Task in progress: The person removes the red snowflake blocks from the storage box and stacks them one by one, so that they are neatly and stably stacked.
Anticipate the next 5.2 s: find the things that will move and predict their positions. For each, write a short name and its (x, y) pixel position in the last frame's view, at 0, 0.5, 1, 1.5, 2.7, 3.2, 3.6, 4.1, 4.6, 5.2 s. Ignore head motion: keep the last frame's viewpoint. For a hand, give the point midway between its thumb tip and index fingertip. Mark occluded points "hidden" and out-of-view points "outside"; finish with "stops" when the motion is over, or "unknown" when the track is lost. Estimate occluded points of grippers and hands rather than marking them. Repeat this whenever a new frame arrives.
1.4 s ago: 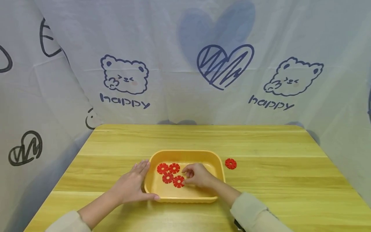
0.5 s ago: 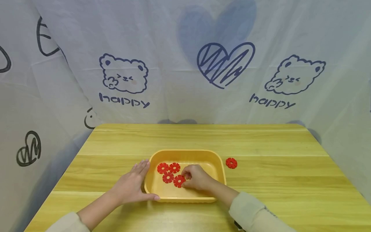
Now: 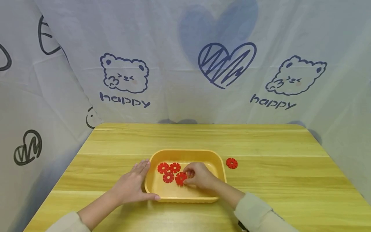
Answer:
red snowflake block: (181, 179) (187, 171) (192, 165) (202, 160) (229, 157) (231, 161) stops
right hand: (182, 175) (188, 168) (194, 163) (203, 159) (229, 156) (231, 159) stops

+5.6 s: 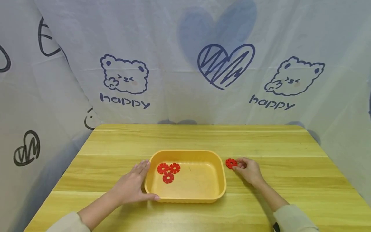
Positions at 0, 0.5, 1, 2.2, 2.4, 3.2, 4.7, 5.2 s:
right hand: (231, 162) (232, 161) (234, 149) (209, 147) (205, 148) (188, 155) (178, 165) (178, 166)

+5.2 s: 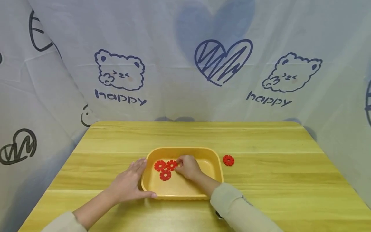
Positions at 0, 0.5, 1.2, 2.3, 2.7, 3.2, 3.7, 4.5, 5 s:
red snowflake block: (172, 166) (173, 167) (176, 168) (189, 156) (195, 154) (205, 151) (215, 149) (226, 156) (229, 158)
right hand: (175, 164) (176, 165) (179, 165) (191, 156) (197, 155) (207, 152) (216, 150) (227, 155) (230, 158)

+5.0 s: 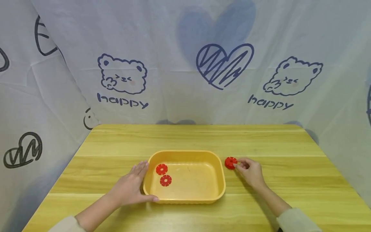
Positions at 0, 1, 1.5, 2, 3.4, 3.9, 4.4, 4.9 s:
right hand: (232, 161) (230, 162) (230, 163) (231, 163) (216, 152) (207, 152) (198, 155) (188, 158)

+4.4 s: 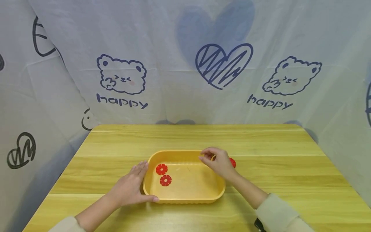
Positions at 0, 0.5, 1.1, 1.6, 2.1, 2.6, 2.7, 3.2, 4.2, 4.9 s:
right hand: (198, 155) (188, 159) (180, 162) (176, 164) (174, 163) (169, 170) (169, 171) (168, 176) (170, 177) (174, 174)

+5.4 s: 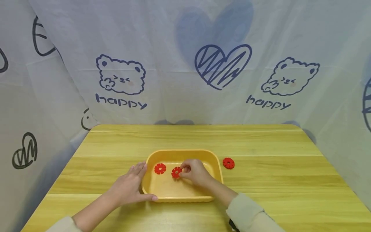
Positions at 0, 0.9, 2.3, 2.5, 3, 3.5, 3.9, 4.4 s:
red snowflake block: (177, 173) (186, 168) (209, 158) (214, 156) (226, 157) (229, 160) stops
right hand: (179, 170) (188, 166) (211, 157) (216, 157) (227, 157) (230, 159) stops

